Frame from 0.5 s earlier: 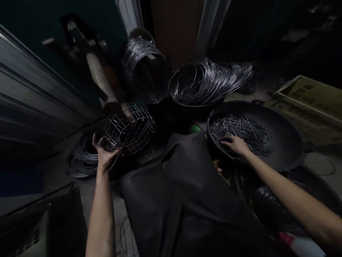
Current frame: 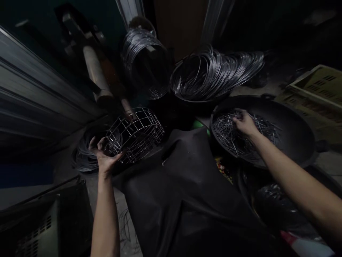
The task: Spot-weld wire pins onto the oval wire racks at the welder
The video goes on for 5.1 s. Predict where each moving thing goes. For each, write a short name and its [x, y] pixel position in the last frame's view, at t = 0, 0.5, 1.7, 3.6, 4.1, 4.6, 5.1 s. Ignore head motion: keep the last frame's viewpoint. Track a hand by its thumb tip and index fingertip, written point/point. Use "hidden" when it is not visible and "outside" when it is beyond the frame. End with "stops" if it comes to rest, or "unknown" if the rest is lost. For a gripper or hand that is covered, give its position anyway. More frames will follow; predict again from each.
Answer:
oval wire rack: [135, 135] [136, 141] [137, 139] [134, 126] [133, 140] [139, 145] [138, 141]
short wire pins: [235, 117] [234, 129] [137, 142] hidden hidden [139, 142] [136, 141]
left hand: [125, 152]/[96, 139] [130, 155]/[105, 143] [137, 155]/[125, 135] [124, 151]/[104, 132] [128, 155]/[105, 135] [139, 156]/[129, 135] [140, 153]/[127, 134]
right hand: [231, 118]/[233, 111] [228, 122]/[229, 126] [142, 141]/[136, 142] unknown

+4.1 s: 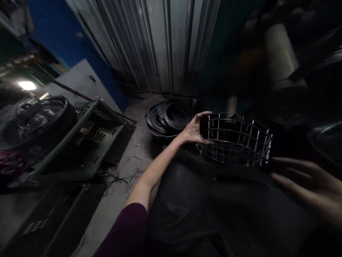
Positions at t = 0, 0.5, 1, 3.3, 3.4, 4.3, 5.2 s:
oval wire rack: [234, 140] [232, 148] [238, 145] [232, 123] [237, 123] [235, 145] [238, 138]
left hand: [211, 146]/[210, 114] [217, 155]/[228, 131] [222, 153]/[230, 129] [214, 135]/[203, 109] [217, 134]/[208, 107] [221, 153]/[212, 120] [224, 149]/[232, 125]

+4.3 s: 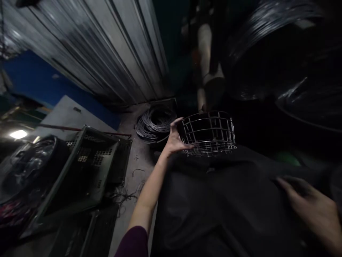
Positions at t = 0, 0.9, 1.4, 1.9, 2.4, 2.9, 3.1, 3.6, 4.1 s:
oval wire rack: [207, 134] [207, 127] [205, 130] [205, 125] [205, 120] [197, 130] [195, 131] [203, 128] [202, 129]
short wire pins: hidden [209, 128] [207, 125] [212, 119] [219, 131] [227, 145] [205, 133] [211, 131] [209, 128]
left hand: [198, 145]/[182, 118] [202, 141]/[201, 116] [199, 139]/[199, 115] [200, 126]/[198, 105] [194, 126]/[181, 100] [192, 141]/[183, 118] [197, 143]/[195, 123] [205, 140]/[204, 117] [203, 137]/[202, 114]

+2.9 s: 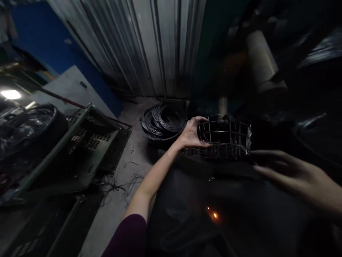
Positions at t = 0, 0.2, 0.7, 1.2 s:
short wire pins: [252, 160] [229, 142] [236, 142] [233, 138]
left hand: [210, 147]/[207, 122] [215, 151]/[219, 130] [225, 150]/[229, 126] [224, 147]/[227, 123]
right hand: [255, 167]/[247, 157] [230, 145]/[230, 146] [245, 148]/[232, 142] [243, 145]/[231, 139]

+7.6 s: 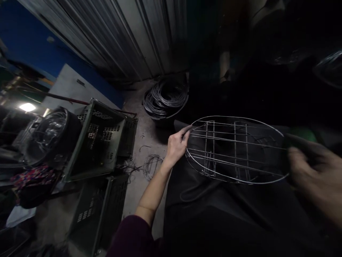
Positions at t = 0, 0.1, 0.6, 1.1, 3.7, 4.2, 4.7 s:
oval wire ring: hidden hidden hidden hidden [162, 52] [236, 151] [242, 151]
left hand: [189, 131]/[191, 124] [189, 134]/[186, 123] [193, 136]/[190, 128] [190, 139]/[192, 131] [129, 82]/[133, 82] [182, 142]/[181, 141] [192, 134]/[196, 129]
right hand: [285, 150]/[286, 137] [283, 150]/[281, 136] [283, 153]/[280, 137] [277, 160]/[278, 147] unknown

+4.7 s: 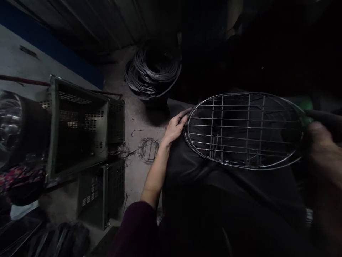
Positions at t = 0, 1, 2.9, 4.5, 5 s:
oval wire ring: [246, 132] [242, 129] [250, 126] [241, 131] [243, 126]
right hand: [302, 121]/[303, 112] [277, 123]/[283, 122] [273, 128]/[275, 122] [287, 135]/[282, 125] [254, 160]/[280, 129]

